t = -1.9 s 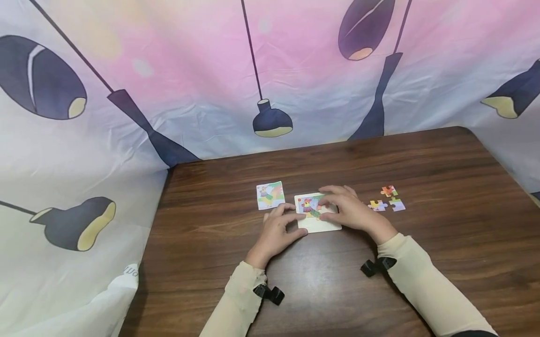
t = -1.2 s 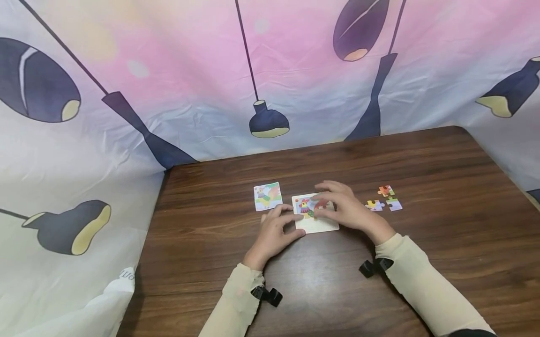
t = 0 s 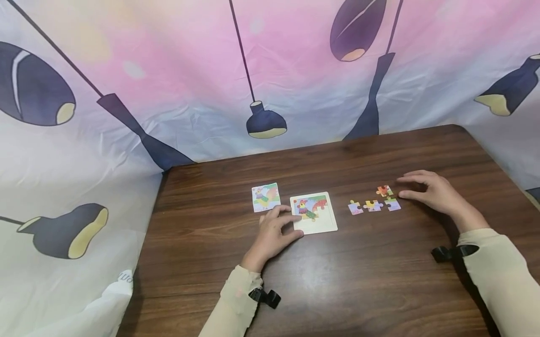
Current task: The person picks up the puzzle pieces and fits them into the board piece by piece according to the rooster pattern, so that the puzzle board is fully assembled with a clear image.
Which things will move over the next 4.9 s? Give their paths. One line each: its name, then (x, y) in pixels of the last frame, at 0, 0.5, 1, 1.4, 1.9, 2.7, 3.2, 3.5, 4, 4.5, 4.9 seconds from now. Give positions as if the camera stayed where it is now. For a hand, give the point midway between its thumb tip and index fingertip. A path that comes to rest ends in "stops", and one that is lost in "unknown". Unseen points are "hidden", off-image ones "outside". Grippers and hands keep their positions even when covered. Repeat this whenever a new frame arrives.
orange-red puzzle piece: (384, 191) (382, 191) (381, 186) (381, 186) (379, 183) (330, 202) (323, 209) stops
right hand: (393, 188) (385, 190) (382, 187) (381, 187) (379, 186) (331, 205) (322, 212) (320, 212) (320, 212) (316, 218) (331, 207)

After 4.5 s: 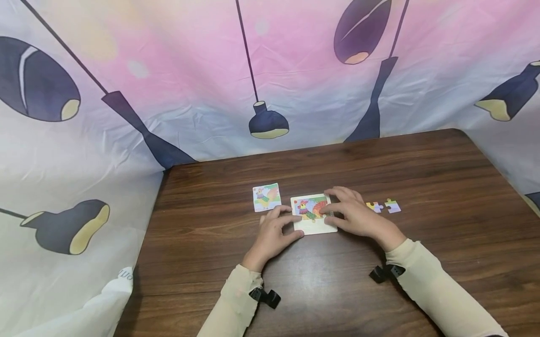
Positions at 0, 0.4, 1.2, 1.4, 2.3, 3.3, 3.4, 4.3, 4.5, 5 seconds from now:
lavender corner puzzle piece: (355, 209) (355, 209) (355, 209) (355, 210) (345, 209) (308, 221) (306, 223) (303, 225) stops
right hand: (317, 218) (331, 207) (355, 208) (353, 211) (341, 211) (305, 224) (302, 225) (299, 226) stops

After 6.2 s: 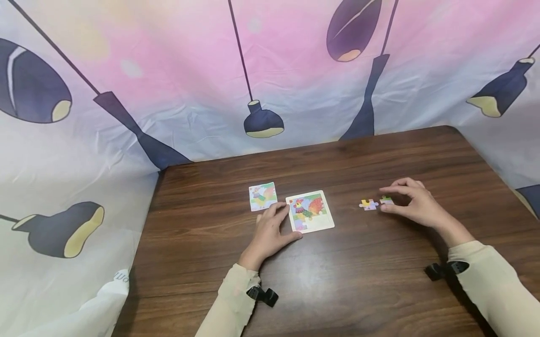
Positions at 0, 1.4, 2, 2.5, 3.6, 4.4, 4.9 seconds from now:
yellow and lavender puzzle piece: (369, 204) (367, 204) (351, 203) (321, 214) (310, 222) stops
right hand: (375, 201) (365, 206) (349, 205) (319, 216) (308, 223) (310, 219) (361, 211)

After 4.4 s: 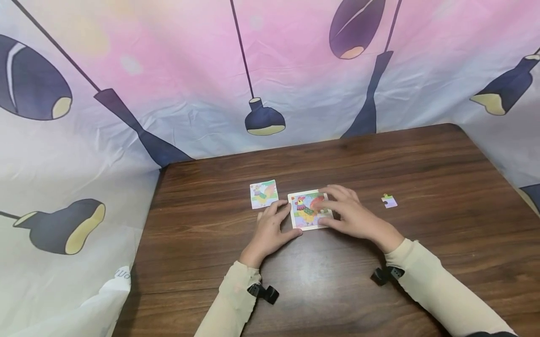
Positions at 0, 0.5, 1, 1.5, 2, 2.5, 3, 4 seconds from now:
green and lavender corner puzzle piece: (389, 201) (389, 201) (389, 201) (388, 200) (353, 208) (323, 217) stops
right hand: (311, 217) (363, 209) (387, 203) (386, 202) (351, 211) (320, 221) (318, 219) (314, 219)

